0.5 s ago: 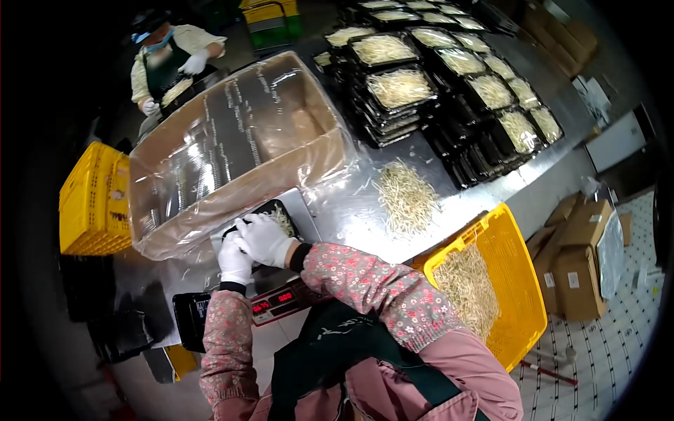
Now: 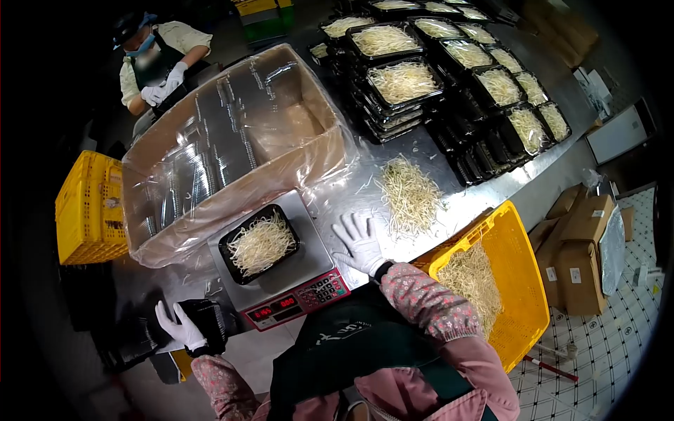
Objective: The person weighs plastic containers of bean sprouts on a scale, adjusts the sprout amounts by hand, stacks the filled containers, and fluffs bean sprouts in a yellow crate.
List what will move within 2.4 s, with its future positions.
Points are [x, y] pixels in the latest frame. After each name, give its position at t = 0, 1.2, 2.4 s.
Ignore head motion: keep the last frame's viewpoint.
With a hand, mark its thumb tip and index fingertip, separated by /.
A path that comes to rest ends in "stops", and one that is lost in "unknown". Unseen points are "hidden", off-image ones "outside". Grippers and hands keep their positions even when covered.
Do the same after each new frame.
empty black plastic tray: [202, 324] [193, 327] [407, 218]
left hand: [177, 305]/[159, 303] [200, 329]/[196, 329] [465, 284]/[455, 265]
right hand: [338, 252]/[338, 223] [379, 177]/[385, 162] [489, 314]/[497, 315]

